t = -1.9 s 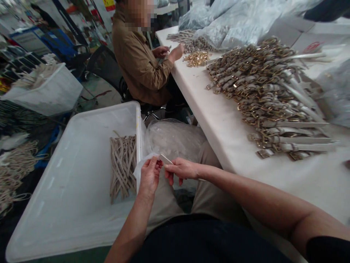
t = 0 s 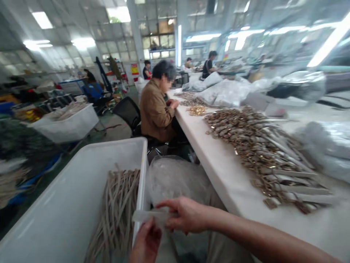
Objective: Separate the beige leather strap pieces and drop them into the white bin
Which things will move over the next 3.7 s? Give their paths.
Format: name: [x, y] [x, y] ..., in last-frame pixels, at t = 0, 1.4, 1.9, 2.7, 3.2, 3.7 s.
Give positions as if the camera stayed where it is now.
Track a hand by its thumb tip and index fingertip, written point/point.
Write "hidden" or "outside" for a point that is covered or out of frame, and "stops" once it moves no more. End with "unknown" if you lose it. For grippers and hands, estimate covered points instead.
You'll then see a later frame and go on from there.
beige leather strap: [156, 217] hidden hidden [170, 232] [179, 200] [184, 198]
clear plastic sleeve: [142, 216] hidden hidden [164, 218] [179, 200] [186, 212]

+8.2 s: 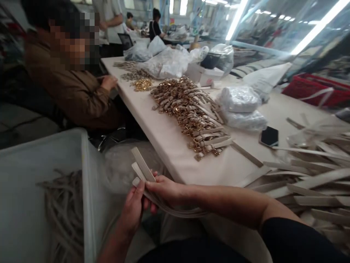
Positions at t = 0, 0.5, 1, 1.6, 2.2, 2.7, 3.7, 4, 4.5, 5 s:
bunch of beige leather straps: [161, 203] [160, 199] [156, 174] [148, 160] [154, 172] [137, 191] [152, 187] [155, 186] [153, 190] [136, 203]
clear plastic sleeve: hidden hidden hidden hidden [98, 170] [48, 157] [101, 193] [116, 185] [117, 187] [103, 193]
right hand: [140, 182]/[144, 201] [133, 179]/[134, 185] [137, 150]/[137, 154] [135, 152]/[137, 159] [132, 155]/[132, 161] [100, 199]/[106, 201] [108, 169]/[110, 170] [109, 166]/[111, 166] [101, 176]/[102, 176] [76, 180]/[82, 180]

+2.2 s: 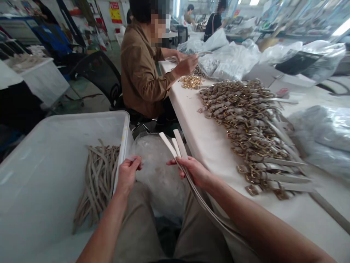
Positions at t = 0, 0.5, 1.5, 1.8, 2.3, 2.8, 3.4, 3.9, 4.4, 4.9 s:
bunch of beige leather straps: [194, 188] [182, 210] [195, 210] [201, 213] [199, 217] [192, 239] [186, 245] [191, 224] [192, 206] [192, 200]
clear plastic sleeve: [137, 159] [111, 139] [140, 189] [152, 184] [159, 192] [145, 192] [123, 209] [150, 192] [150, 194] [154, 197]
left hand: [140, 158]/[139, 160] [129, 142]/[122, 140] [154, 200]/[153, 189] [157, 208]/[153, 186] [167, 203]/[165, 195] [141, 205]/[148, 195] [94, 205]/[112, 186] [148, 209]/[152, 199] [143, 232]/[146, 223] [147, 255]/[150, 252]
right hand: [174, 158]/[171, 164] [149, 205]/[146, 202] [156, 170]/[154, 169] [161, 169]/[158, 167] [150, 177]/[149, 175] [143, 186]/[138, 178] [126, 200]/[131, 192] [146, 172]/[145, 168] [157, 152]/[156, 153] [155, 145]/[153, 148]

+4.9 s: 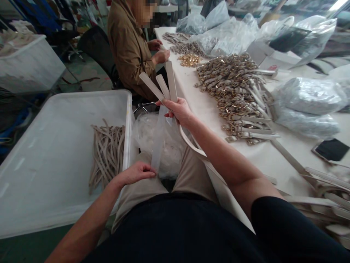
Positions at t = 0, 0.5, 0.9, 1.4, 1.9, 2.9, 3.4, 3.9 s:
bunch of beige leather straps: [186, 139] [187, 145] [165, 150] [165, 152] [166, 155] [152, 150] [149, 146] [146, 151]
clear plastic sleeve: [159, 139] [90, 138] [103, 141] [110, 149] [115, 155] [117, 153] [125, 153] [125, 157]
left hand: [156, 176]/[157, 177] [49, 123]/[55, 132] [114, 143]/[115, 146] [117, 143]/[117, 149] [127, 154]/[128, 157] [125, 154]/[122, 155] [138, 152]/[137, 155] [143, 158]/[143, 159]
right hand: [160, 99]/[158, 103] [164, 121]/[163, 125] [148, 149]/[153, 155] [150, 152]/[154, 159] [145, 151]/[146, 156] [143, 155]/[144, 161] [145, 154]/[145, 159] [150, 159]/[148, 163]

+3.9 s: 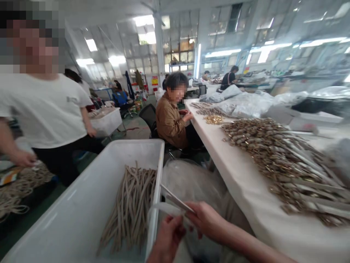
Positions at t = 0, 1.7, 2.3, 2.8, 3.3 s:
bunch of beige leather straps: [183, 207] [195, 229] [181, 234] [183, 210] [192, 217]
clear plastic sleeve: [161, 209] [158, 223] [138, 243] [153, 203] [164, 227]
beige leather strap: [176, 213] [161, 229] [146, 262] [160, 211] [165, 227]
left hand: [180, 215]/[178, 216] [152, 214]/[158, 214] [124, 200]/[125, 195] [155, 228]/[160, 219] [155, 214]/[155, 211]
right hand: [188, 218]/[185, 223] [167, 248]/[163, 246] outside/[170, 261] [157, 176]/[160, 176] [153, 193]/[158, 193]

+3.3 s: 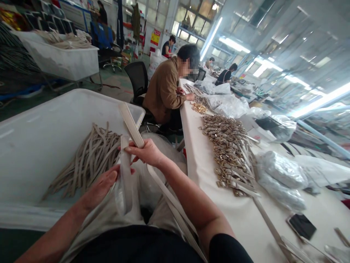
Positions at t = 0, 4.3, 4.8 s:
bunch of beige leather straps: [154, 175] hidden [154, 202]
right hand: [122, 149]/[127, 151] [208, 109]/[210, 108] [153, 152]/[149, 146]

